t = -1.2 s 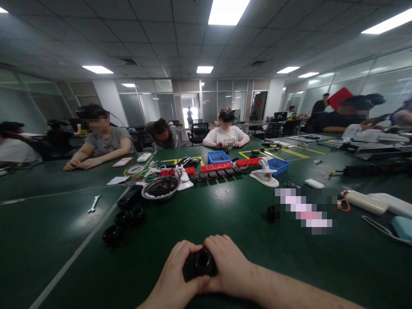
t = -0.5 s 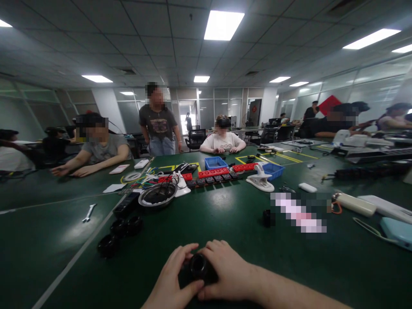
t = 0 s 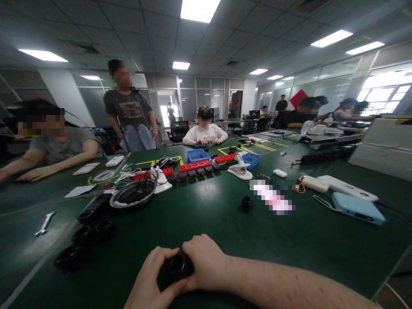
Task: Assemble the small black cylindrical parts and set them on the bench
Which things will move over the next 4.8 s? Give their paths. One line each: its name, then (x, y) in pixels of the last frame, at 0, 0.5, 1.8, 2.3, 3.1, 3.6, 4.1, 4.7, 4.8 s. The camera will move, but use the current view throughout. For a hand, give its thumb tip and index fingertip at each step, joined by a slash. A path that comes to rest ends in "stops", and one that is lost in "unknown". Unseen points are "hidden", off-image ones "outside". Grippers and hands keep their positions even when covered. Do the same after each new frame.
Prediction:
right hand: (176, 296)/(187, 261) (188, 283)/(186, 262) (189, 283)/(185, 262) (176, 301)/(181, 258) (179, 296)/(180, 257) (175, 295)/(186, 258) (183, 290)/(185, 261) (183, 287)/(187, 262) (177, 292)/(186, 259)

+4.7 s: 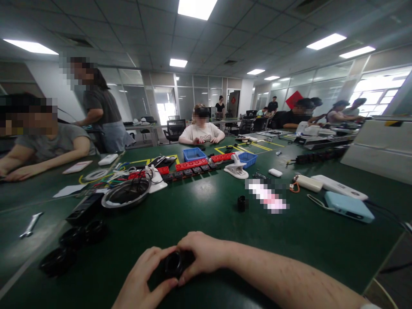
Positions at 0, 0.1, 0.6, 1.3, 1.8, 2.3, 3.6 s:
right hand: (177, 289)/(181, 263) (170, 294)/(181, 260) (184, 285)/(178, 262) (182, 281)/(180, 261) (173, 298)/(173, 257) (166, 294)/(179, 257) (168, 303)/(177, 256)

